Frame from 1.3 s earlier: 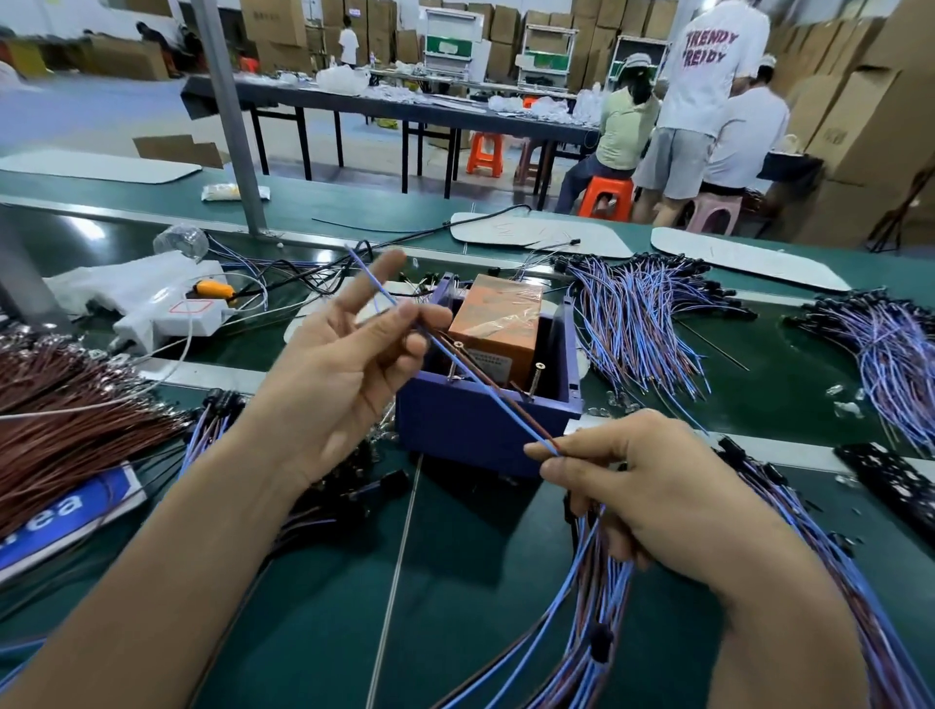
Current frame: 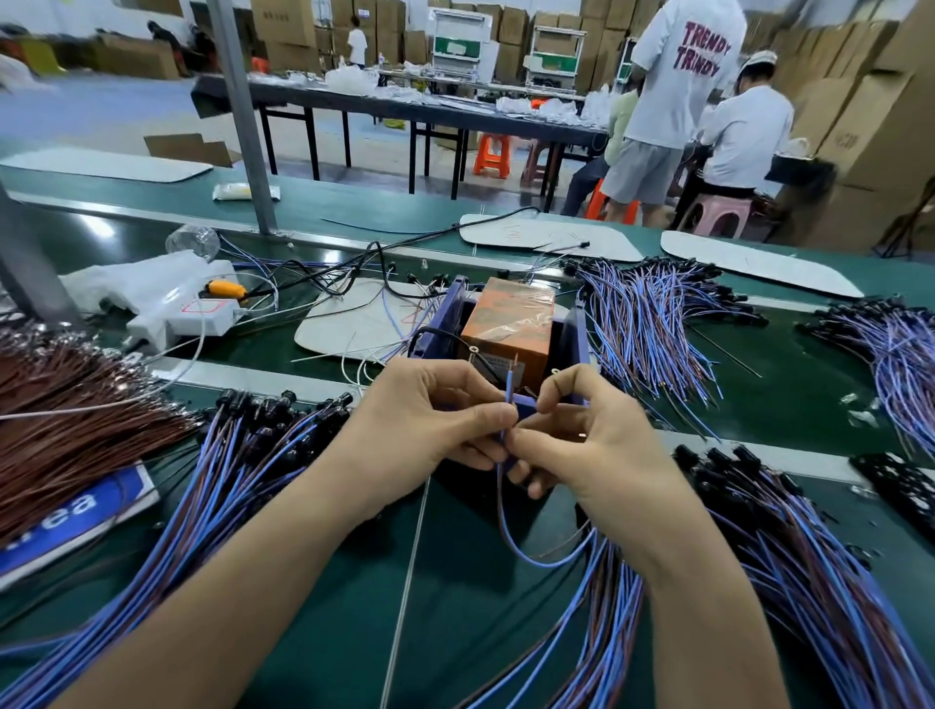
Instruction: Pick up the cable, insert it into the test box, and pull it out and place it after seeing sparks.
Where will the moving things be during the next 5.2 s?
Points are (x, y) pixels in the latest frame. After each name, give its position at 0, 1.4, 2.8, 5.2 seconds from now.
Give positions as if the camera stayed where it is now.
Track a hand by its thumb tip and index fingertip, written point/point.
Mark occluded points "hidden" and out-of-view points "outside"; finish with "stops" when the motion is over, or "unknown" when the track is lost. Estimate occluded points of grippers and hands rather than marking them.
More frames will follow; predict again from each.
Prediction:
blue and brown cable with black socket: (538, 563) (533, 564) (525, 626) (525, 626)
left hand: (512, 416)/(511, 419) (468, 401)/(471, 424) (365, 441)/(383, 432) (473, 449)/(500, 435)
right hand: (507, 438)/(538, 411) (561, 449)/(535, 447) (472, 541)/(502, 564) (622, 362)/(610, 424)

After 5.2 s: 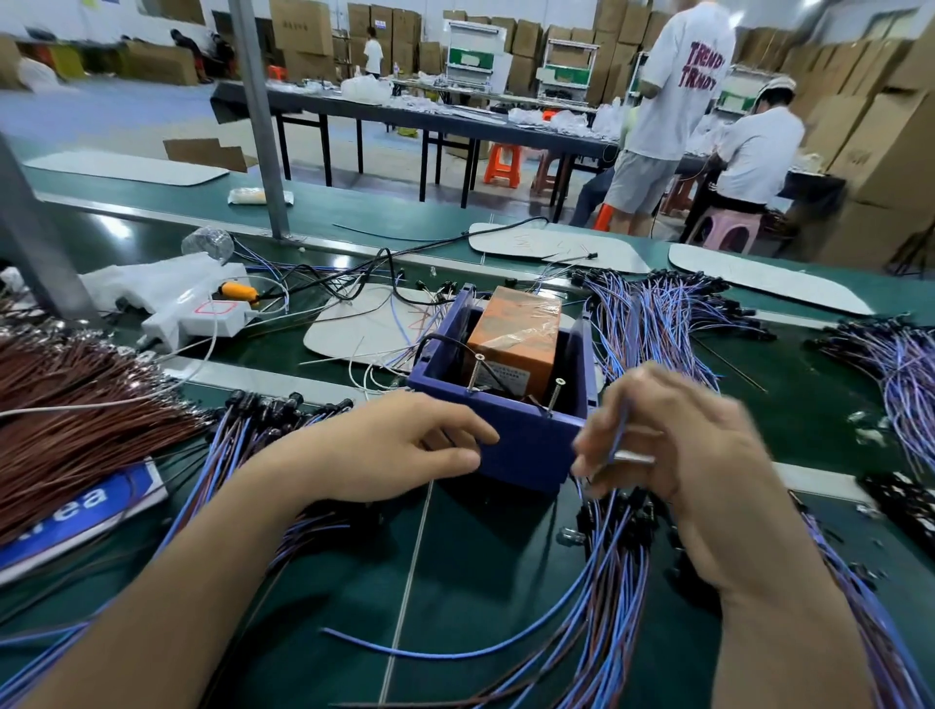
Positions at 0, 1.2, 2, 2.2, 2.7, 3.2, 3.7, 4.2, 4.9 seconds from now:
blue and brown cable with black socket: (614, 446) (510, 572) (502, 565) (502, 564) (498, 563) (498, 564) (491, 551) (490, 552) (492, 569)
left hand: (477, 456)/(504, 442) (481, 421)/(475, 432) (453, 398)/(456, 427) (453, 399)/(456, 426) (454, 404)/(457, 430) (459, 408)/(460, 434) (452, 396)/(453, 420) (450, 395)/(451, 421) (459, 397)/(460, 422)
right hand: (625, 374)/(612, 434) (554, 412)/(542, 429) (601, 444)/(585, 433) (586, 444)/(569, 440) (580, 452)/(560, 452) (583, 452)/(563, 449) (589, 449)/(567, 447) (592, 449)/(568, 448) (504, 430)/(490, 425)

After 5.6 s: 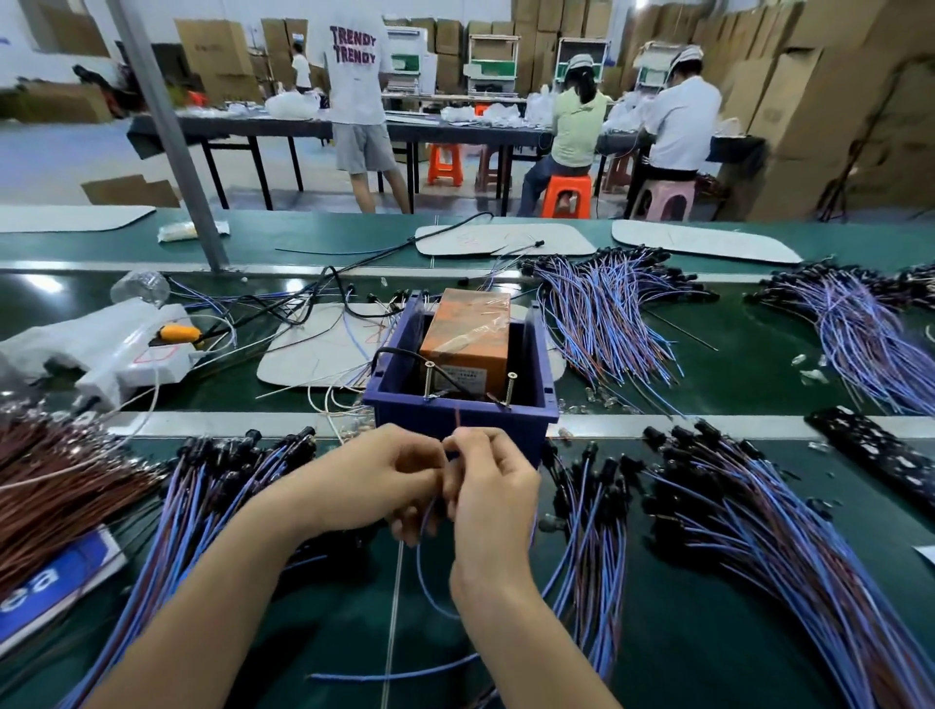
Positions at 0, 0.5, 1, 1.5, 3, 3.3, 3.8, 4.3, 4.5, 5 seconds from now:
blue and brown cable with black socket: (446, 613) (409, 646) (447, 624) (447, 624) hidden hidden hidden hidden hidden hidden
blue and brown cable with black socket: hidden hidden hidden (445, 420) (579, 510) (512, 545) (505, 583) (501, 581) stops
left hand: (434, 476)/(447, 499) (390, 514)/(412, 521) (350, 505)/(365, 509) (413, 430)/(461, 441) (508, 548)/(528, 548) (490, 417)/(511, 397) (474, 415)/(487, 403) (435, 406)/(451, 426) stops
right hand: (452, 432)/(443, 453) (339, 597)/(347, 614) (388, 510)/(428, 574) (463, 381)/(429, 395) (569, 478)/(565, 513) (491, 528)/(497, 605) (475, 440)/(457, 463) (508, 449)/(497, 485) (499, 442)/(487, 477) (479, 442)/(459, 456)

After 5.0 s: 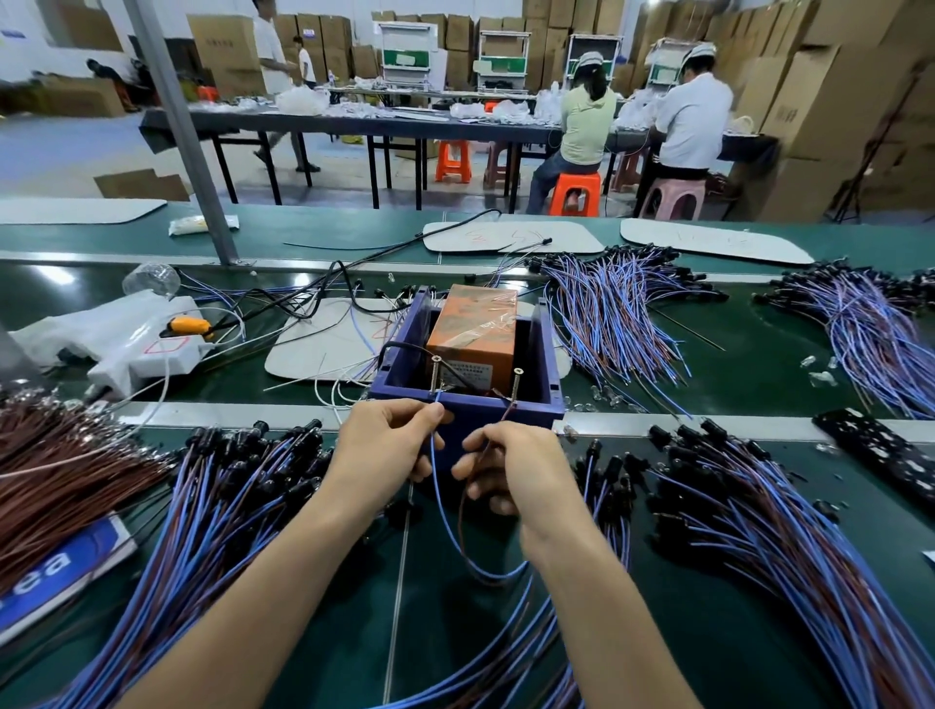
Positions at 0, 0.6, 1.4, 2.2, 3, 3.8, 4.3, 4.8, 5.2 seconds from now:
blue and brown cable with black socket: (497, 576) (459, 554) (460, 560) (479, 581) (551, 593) hidden hidden hidden hidden
blue and brown cable with black socket: hidden hidden hidden hidden hidden (450, 501) (537, 521) (558, 516) (525, 506)
left hand: (437, 401)/(453, 418) (435, 406)/(451, 417) (426, 404)/(437, 435) (408, 545)/(435, 527) (425, 525)/(436, 481) (555, 457)/(576, 422) (552, 395)/(604, 307) (477, 500)/(483, 520) (427, 441)/(423, 456)
right hand: (484, 437)/(464, 450) (514, 424)/(485, 451) (510, 422)/(481, 448) (497, 483)/(486, 513) (562, 491)/(558, 508) (468, 408)/(426, 406) (545, 399)/(531, 415) (648, 419)/(646, 454) (622, 428)/(647, 434)

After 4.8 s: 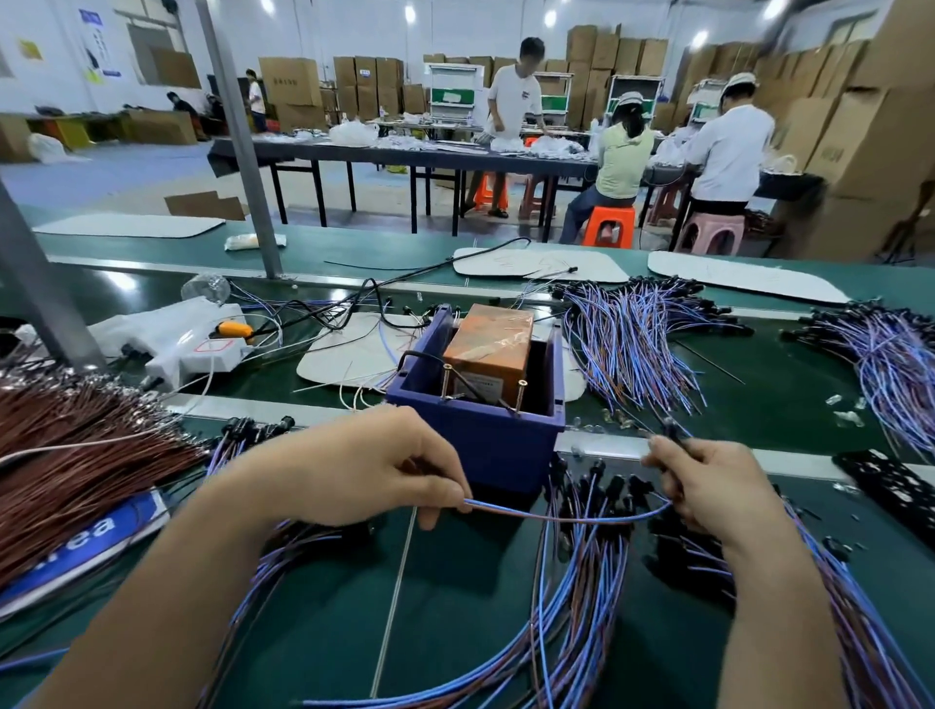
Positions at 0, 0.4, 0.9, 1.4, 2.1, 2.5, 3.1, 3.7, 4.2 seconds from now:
blue and brown cable with black socket: (548, 517) (517, 506) (525, 480) (524, 523) (519, 533) (519, 537) (510, 579) (488, 627) (488, 627)
left hand: (470, 492)/(475, 512) (428, 434)/(424, 447) (491, 414)/(483, 398) (479, 393)/(479, 401) (434, 422)/(432, 440) (424, 421)/(426, 433) (448, 470)/(446, 492) (336, 450)/(345, 439) (370, 360)/(393, 332)
right hand: (648, 439)/(644, 472) (623, 446)/(650, 455) (478, 429)/(470, 417) (532, 436)/(536, 424) (517, 483)/(508, 472) (517, 481)/(508, 470) (497, 519)/(483, 516) (468, 533)/(476, 546) (456, 417)/(422, 442)

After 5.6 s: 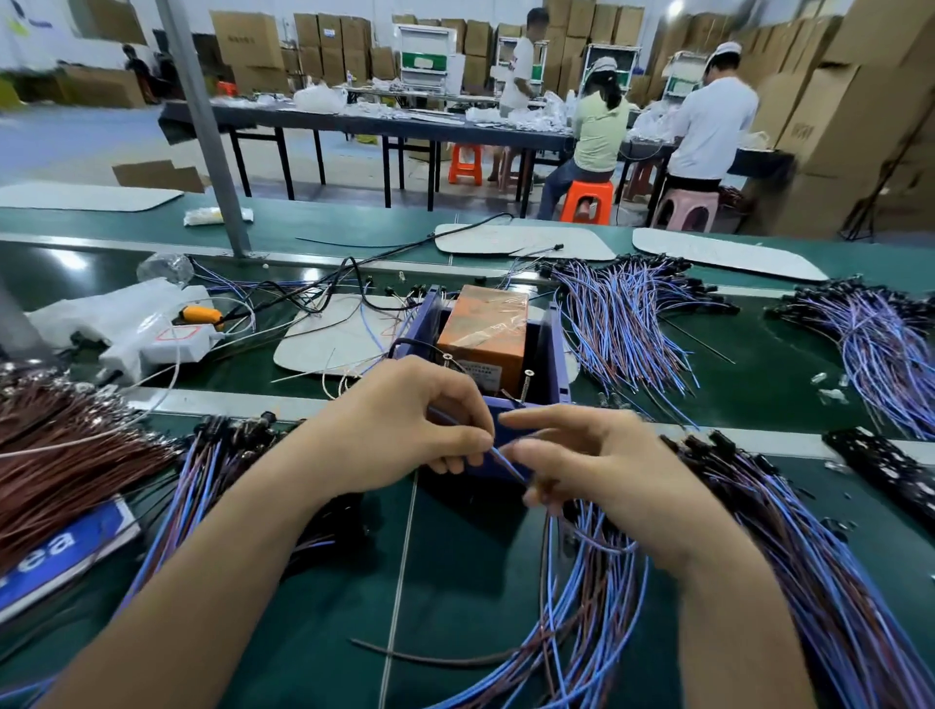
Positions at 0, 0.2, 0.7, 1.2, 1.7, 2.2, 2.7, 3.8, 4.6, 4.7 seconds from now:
blue and brown cable with black socket: (523, 479) (518, 526) (532, 545) (526, 554) (523, 557) (534, 640) stops
blue and brown cable with black socket: hidden hidden hidden hidden hidden hidden hidden (607, 471) (596, 488) (550, 526)
left hand: (487, 443)/(489, 445) (487, 415)/(480, 380) (475, 411)/(470, 418) (436, 403)/(439, 431) (441, 410)/(442, 436) (333, 458)/(335, 452) (366, 466)/(350, 449) (483, 536)/(475, 576) (521, 385)/(549, 363) (516, 385)/(533, 392)
right hand: (511, 450)/(498, 434) (478, 446)/(479, 461) (527, 443)/(514, 449) (511, 459)/(496, 475) (497, 477)/(474, 492) (443, 581)/(435, 610) (448, 510)/(438, 536) (735, 365)/(726, 382) (552, 392)/(529, 418) (512, 421)/(496, 442)

